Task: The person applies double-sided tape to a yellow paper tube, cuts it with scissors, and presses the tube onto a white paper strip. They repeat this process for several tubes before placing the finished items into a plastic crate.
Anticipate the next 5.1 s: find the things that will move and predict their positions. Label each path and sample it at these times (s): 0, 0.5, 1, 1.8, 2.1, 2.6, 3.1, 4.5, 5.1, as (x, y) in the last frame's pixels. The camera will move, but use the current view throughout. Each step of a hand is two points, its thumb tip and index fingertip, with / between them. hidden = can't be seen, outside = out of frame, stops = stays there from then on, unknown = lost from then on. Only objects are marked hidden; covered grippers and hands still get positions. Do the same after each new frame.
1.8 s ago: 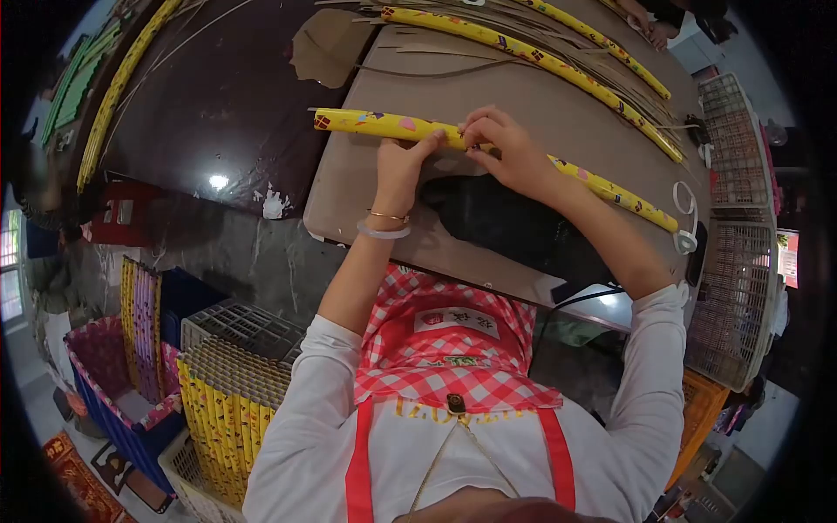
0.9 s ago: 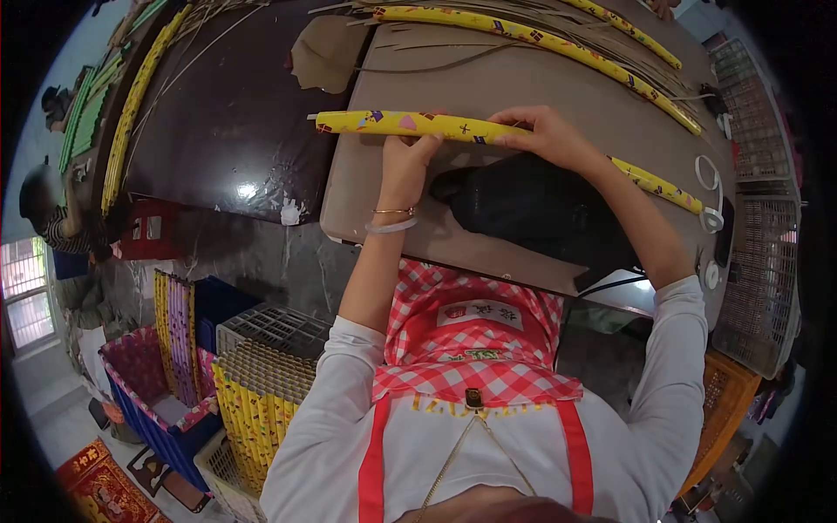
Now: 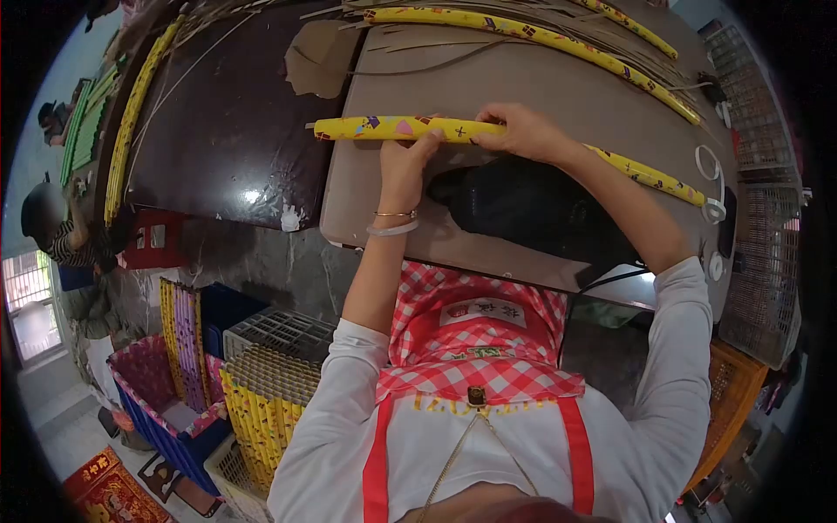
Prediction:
yellow patterned paper tube: (521, 137) (523, 138) (537, 140) (537, 51) (533, 46) (531, 32) stops
yellow patterned paper tube with white flap: hidden hidden hidden hidden hidden hidden hidden (292, 338) (492, 150)
left hand: (437, 130)/(435, 118) (441, 127)/(435, 119) (431, 121)/(420, 111) (446, 108)/(445, 99) (447, 107)/(445, 97) (433, 104)/(430, 93) (316, 397)/(312, 398) (399, 250)/(391, 240) (636, 209)/(634, 189)
right hand: (475, 141)/(479, 128) (501, 141)/(492, 128) (617, 179)/(607, 156) (587, 73)/(594, 51) (579, 66)/(585, 54) (576, 58)/(584, 38) (625, 143)/(619, 121) (372, 347)/(332, 349) (582, 163)/(580, 135)

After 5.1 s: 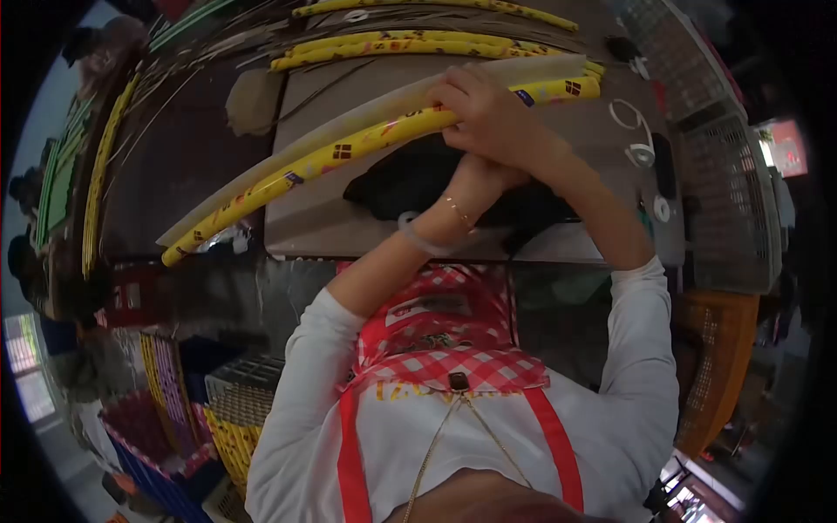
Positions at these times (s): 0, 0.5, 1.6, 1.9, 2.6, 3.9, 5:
yellow patterned paper tube with white flap: (373, 139) (469, 136) (487, 146) (483, 143) (485, 133) (420, 129) (409, 135)
white double-sided tape roll: (641, 154) (641, 154) (669, 123) (626, 118) (535, 139) (405, 119) (387, 121)
left hand: (523, 155)/(517, 138) (352, 141)/(358, 119) (366, 155)/(382, 135) (365, 157)/(383, 133) (378, 143)/(389, 126) (295, 133)/(292, 133) (282, 136)/(278, 137)
right hand: (453, 128)/(439, 104) (555, 162)/(554, 145) (667, 128)/(664, 127) (634, 116)/(628, 107) (546, 152)/(535, 148) (396, 103)/(421, 126) (366, 120)/(389, 126)

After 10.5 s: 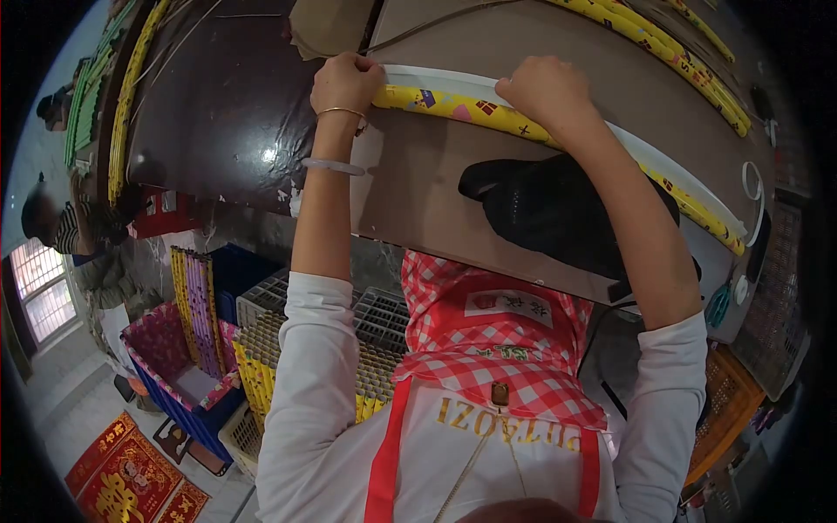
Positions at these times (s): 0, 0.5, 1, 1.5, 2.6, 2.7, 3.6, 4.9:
yellow patterned paper tube with white flap: (560, 137) (558, 136) (558, 136) (558, 137) (566, 137) (569, 138) (566, 140) (587, 150)
white double-sided tape roll: (518, 85) (517, 86) (518, 86) (519, 85) (652, 150) (664, 161) (676, 164) (665, 168)
left hand: (375, 68)/(369, 67) (376, 67)/(354, 60) (390, 64)/(379, 59) (468, 73)/(457, 65) (467, 78)/(459, 70) (464, 78)/(457, 68) (451, 79)/(514, 66) (446, 86)/(536, 96)
right hand: (517, 85)/(526, 86) (520, 86)/(524, 86) (520, 87)/(525, 88) (510, 87)/(526, 87) (644, 120)/(664, 162) (659, 134)/(674, 173) (661, 153)/(670, 164) (656, 167)/(666, 164)

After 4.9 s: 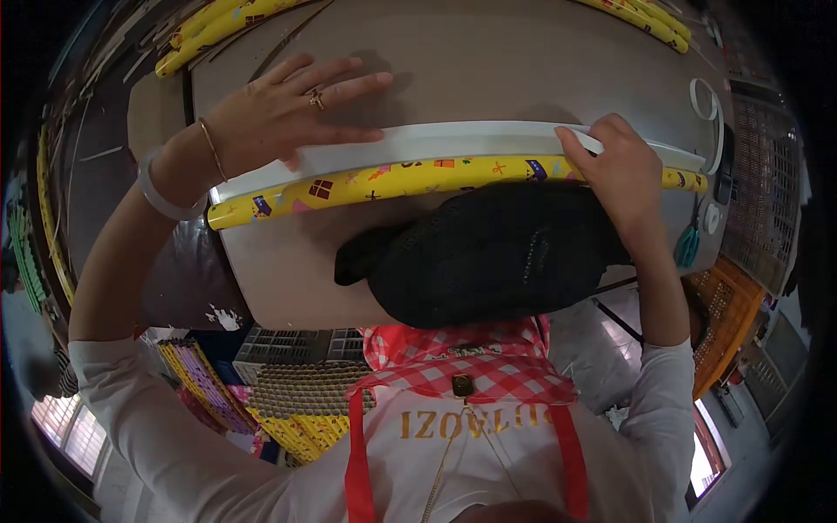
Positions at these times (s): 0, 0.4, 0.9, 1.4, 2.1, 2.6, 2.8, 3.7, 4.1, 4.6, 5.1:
yellow patterned paper tube with white flap: (468, 171) (467, 173) (467, 172) (460, 173) (478, 170) (480, 170) (487, 171) (523, 177) (510, 174) (521, 177) (524, 177)
white double-sided tape roll: (586, 141) (582, 139) (577, 138) (575, 134) (574, 126) (571, 124) (573, 125) (566, 147) (664, 168) (680, 168) (669, 164)
left hand: (283, 167)/(379, 138) (285, 168)/(379, 139) (285, 168)/(382, 138) (284, 166)/(377, 136) (286, 146)/(342, 143) (252, 170)/(304, 157) (233, 181)/(281, 162) (486, 153)/(511, 137) (480, 155)/(514, 136) (470, 149)/(514, 134) (471, 149)/(518, 135)
right hand: (573, 145)/(588, 134) (565, 135)/(594, 142) (559, 131)/(591, 140) (557, 128)/(587, 140) (556, 129)/(583, 134) (554, 126)/(580, 129) (555, 127)/(581, 130) (558, 160)/(581, 144) (651, 168)/(659, 160) (666, 163)/(672, 162) (660, 155)/(676, 161)

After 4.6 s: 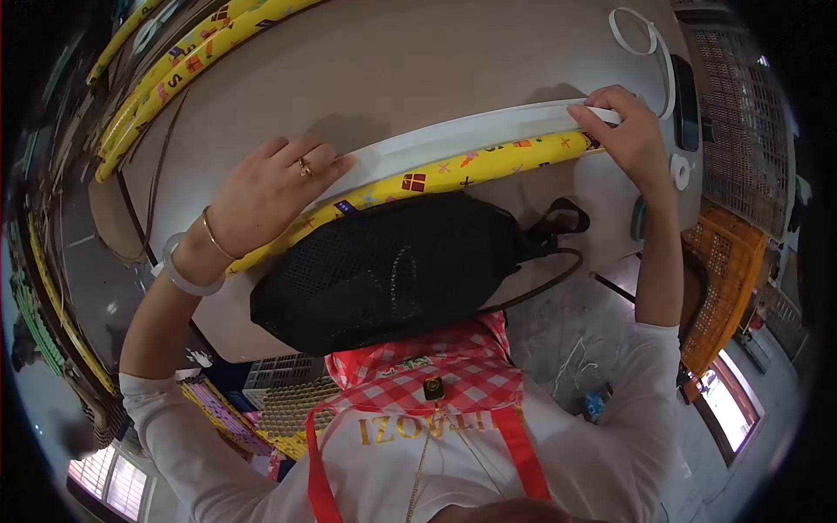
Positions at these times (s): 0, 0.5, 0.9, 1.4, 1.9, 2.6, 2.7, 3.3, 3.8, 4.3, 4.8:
yellow patterned paper tube with white flap: (373, 194) (373, 193) (371, 193) (367, 196) (401, 181) (435, 175) (429, 172) (433, 173) (439, 174) (446, 168) (449, 165)
white double-sided tape roll: (602, 116) (584, 116) (578, 110) (566, 112) (563, 112) (612, 110) (627, 106) (643, 113) (647, 114) (623, 96) (585, 76)
left hand: (312, 185)/(349, 155) (311, 185)/(351, 155) (309, 184)/(349, 154) (320, 184)/(348, 158) (467, 132)/(499, 126) (501, 125)/(528, 124) (498, 127)/(525, 124) (488, 133)/(518, 128) (498, 133)/(524, 130) (518, 124)/(533, 119) (517, 126)/(525, 117)
right hand: (579, 116)/(592, 112) (567, 109)/(594, 109) (560, 104)/(586, 100) (552, 108)/(576, 104) (551, 107)/(572, 99) (591, 109)/(609, 117) (607, 101)/(623, 112) (624, 112)/(640, 115) (633, 112)/(633, 109) (610, 102)/(611, 92) (582, 88)/(586, 71)

